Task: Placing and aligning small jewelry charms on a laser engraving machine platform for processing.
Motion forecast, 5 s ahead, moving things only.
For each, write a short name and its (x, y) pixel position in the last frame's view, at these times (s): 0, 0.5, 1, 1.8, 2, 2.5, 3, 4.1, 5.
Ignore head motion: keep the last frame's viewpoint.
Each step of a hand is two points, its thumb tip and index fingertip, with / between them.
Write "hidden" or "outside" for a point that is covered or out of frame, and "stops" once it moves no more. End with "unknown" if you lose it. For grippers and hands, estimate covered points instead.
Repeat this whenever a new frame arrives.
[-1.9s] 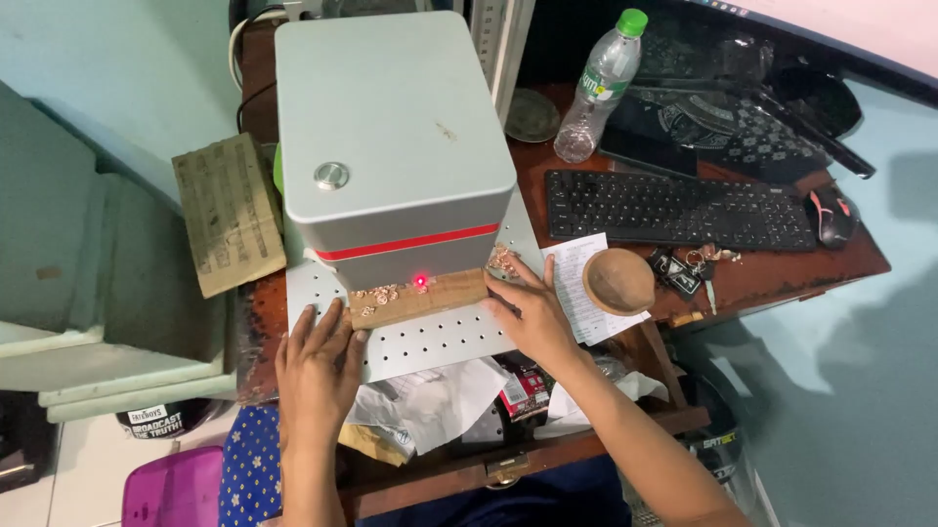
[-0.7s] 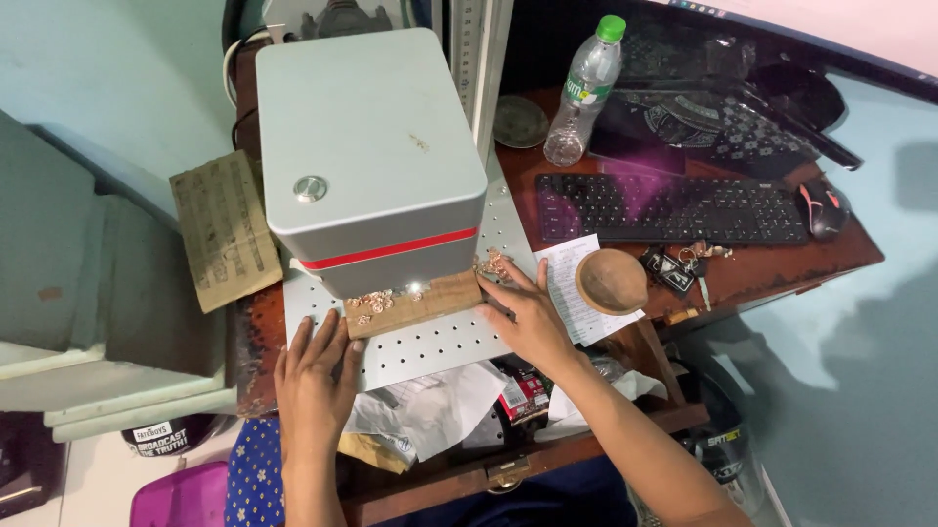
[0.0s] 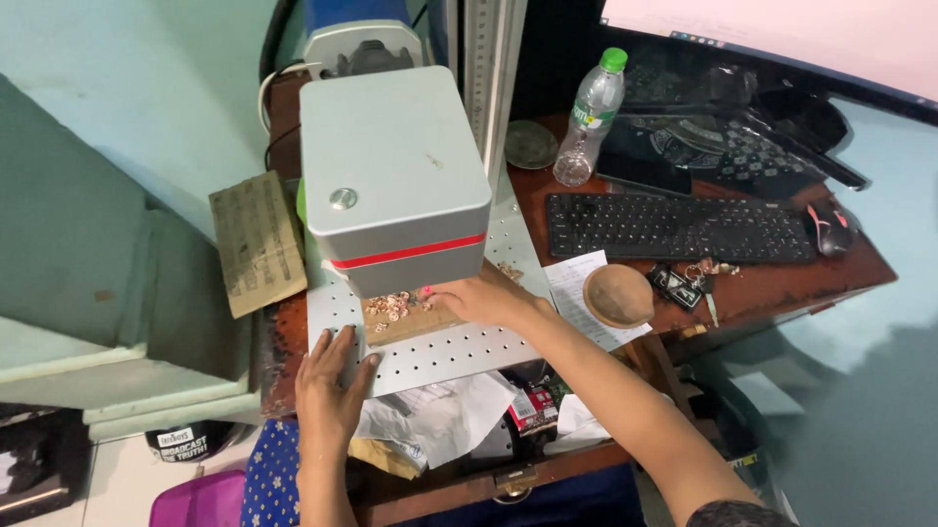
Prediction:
small rose-gold charm: (428, 302) (425, 381) (515, 386) (528, 391) (525, 390) (502, 272) hidden hidden hidden
small rose-gold charm: hidden hidden hidden hidden hidden hidden hidden (418, 356) (487, 352)
left hand: (377, 360)/(351, 328) (428, 388)/(426, 374) (519, 392)/(519, 381) (528, 390)/(528, 393) (526, 387)/(525, 387) (350, 357)/(382, 347) (339, 345)/(364, 339) (362, 347)/(372, 337) (483, 356)/(488, 343)
right hand: (432, 296)/(426, 304) (447, 351)/(433, 373) (530, 384)/(511, 377) (534, 390)/(515, 378) (532, 383)/(517, 376) (504, 265)/(502, 276) (433, 294)/(436, 276) (429, 358)/(424, 344) (492, 368)/(502, 339)

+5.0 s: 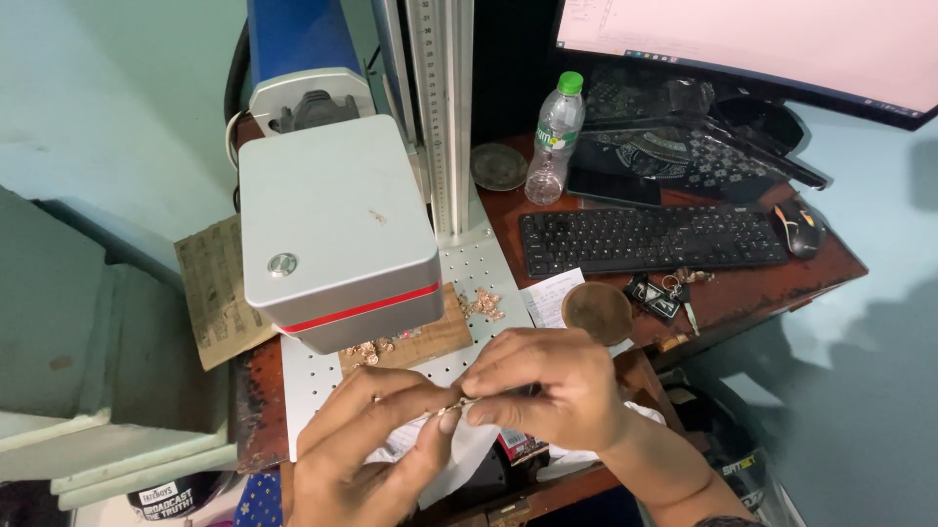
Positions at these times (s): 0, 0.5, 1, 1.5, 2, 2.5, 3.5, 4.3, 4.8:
small rose-gold charm: (457, 405) (462, 419) (430, 375) (414, 337) stops
left hand: (452, 412)/(458, 396) (465, 425)/(465, 429) (352, 392)/(385, 376) (297, 405)/(339, 386) (286, 415)/(332, 397) (290, 419)/(337, 403) (311, 419)/(358, 407) (374, 384)/(322, 345) (375, 382)/(337, 355)
right hand: (464, 421)/(472, 391) (471, 425)/(466, 412) (437, 375)/(432, 373) (411, 328)/(409, 330) (401, 325)/(402, 329) (447, 312)/(449, 315) (395, 313)/(405, 320) (459, 356)/(462, 287) (463, 351)/(459, 298)

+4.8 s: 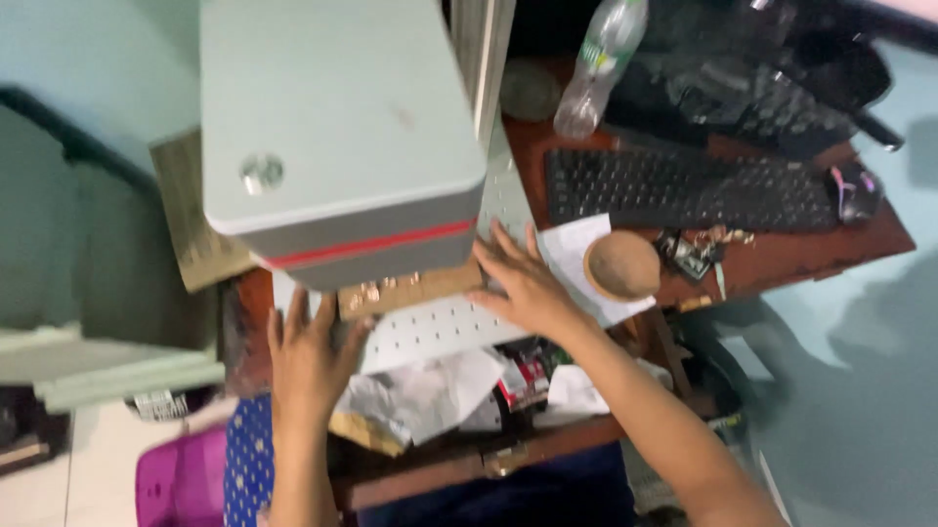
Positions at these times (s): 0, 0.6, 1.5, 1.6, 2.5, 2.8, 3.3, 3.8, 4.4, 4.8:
small rose-gold charm: (413, 280) (413, 280) (413, 280) (413, 280) (413, 280) (413, 280) (416, 277) (483, 245) hidden hidden
left hand: (374, 323)/(333, 290) (372, 320)/(330, 280) (376, 321)/(332, 284) (377, 322)/(332, 286) (379, 327)/(328, 284) (383, 328)/(328, 283) (376, 336)/(325, 287) (371, 337)/(321, 287) (373, 337)/(324, 288) (357, 336)/(335, 310)
right hand: (471, 297)/(472, 238) (469, 302)/(477, 252) (471, 301)/(474, 244) (473, 302)/(474, 244) (462, 305)/(469, 238) (439, 298)/(430, 261) (421, 267)/(435, 275) (491, 233)/(489, 230) (392, 286)/(388, 283) (404, 299)/(403, 303)

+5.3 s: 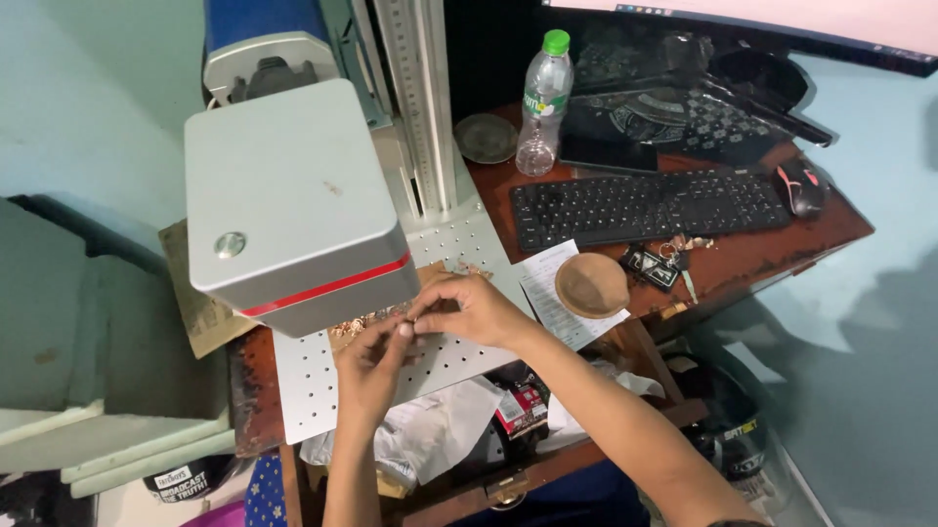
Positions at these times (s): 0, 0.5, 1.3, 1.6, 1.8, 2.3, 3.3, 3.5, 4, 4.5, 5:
small rose-gold charm: (409, 322) (407, 348) (402, 338) (402, 339) (398, 330) (397, 322) stops
left hand: (409, 326)/(411, 320) (401, 345)/(405, 355) (395, 336)/(398, 346) (396, 337)/(400, 343) (383, 333)/(384, 331) (319, 332)/(326, 325) (326, 330)/(331, 325) (317, 332)/(322, 326) (323, 356)/(308, 340) (317, 353)/(309, 339) (339, 360)/(311, 333)
right hand: (413, 329)/(410, 316) (411, 354)/(410, 346) (410, 349)/(402, 330) (405, 340)/(404, 337) (411, 329)/(398, 329) (392, 311)/(383, 316) (396, 308)/(385, 311) (404, 311)/(393, 316) (403, 310)/(403, 307) (394, 298)/(406, 303) (423, 290)/(398, 279)

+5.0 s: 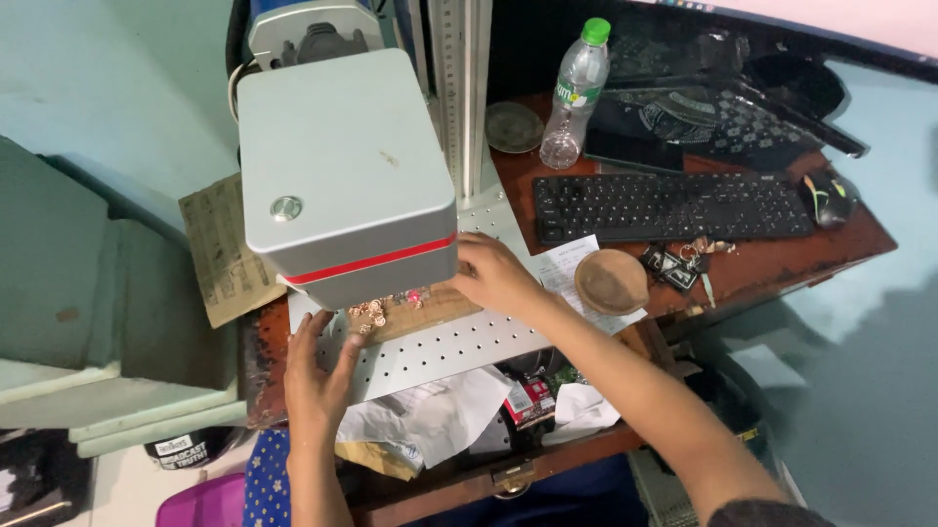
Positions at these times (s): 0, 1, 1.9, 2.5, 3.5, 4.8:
left hand: (358, 338)/(329, 310) (379, 345)/(357, 346) (379, 347)/(348, 319) (381, 348)/(342, 319) (385, 347)/(343, 317) (385, 346)/(342, 310)
right hand: (446, 274)/(421, 261) (476, 317)/(471, 271) stops

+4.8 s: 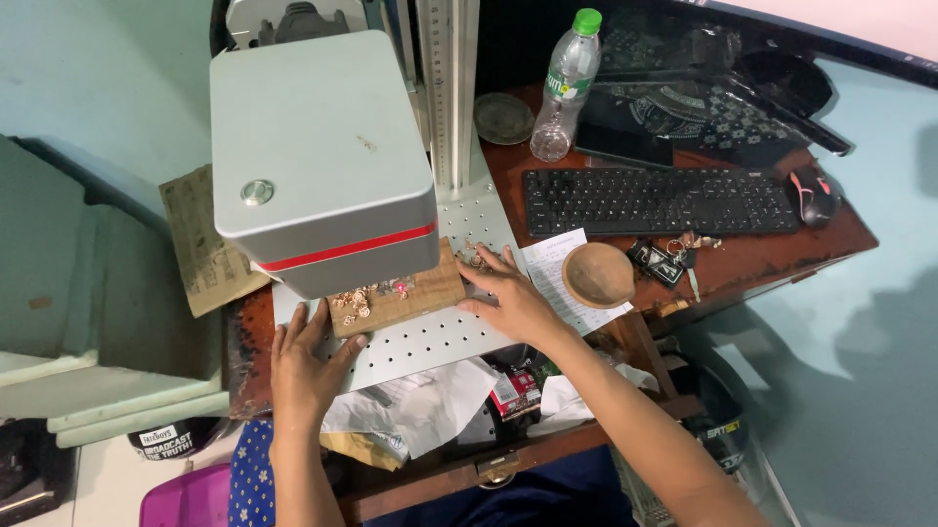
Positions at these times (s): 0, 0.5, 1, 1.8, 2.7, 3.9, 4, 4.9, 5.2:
small rose-gold charm: (402, 290) (402, 290) (402, 290) (468, 471) (496, 505) hidden hidden hidden hidden
left hand: (369, 336)/(325, 299) (369, 338)/(325, 300) (359, 348)/(302, 297) (467, 471)/(470, 472) (490, 523)/(504, 497) (318, 280)/(319, 267) (315, 282)/(314, 264) (395, 301)/(388, 292) (385, 299)/(383, 294)
right hand: (462, 306)/(458, 264) (463, 308)/(461, 261) (418, 282)/(402, 278) (467, 471)/(470, 463) (500, 495)/(498, 491) (450, 273)/(443, 266) (410, 295)/(403, 288) (393, 288)/(395, 289) (394, 282)/(391, 285)

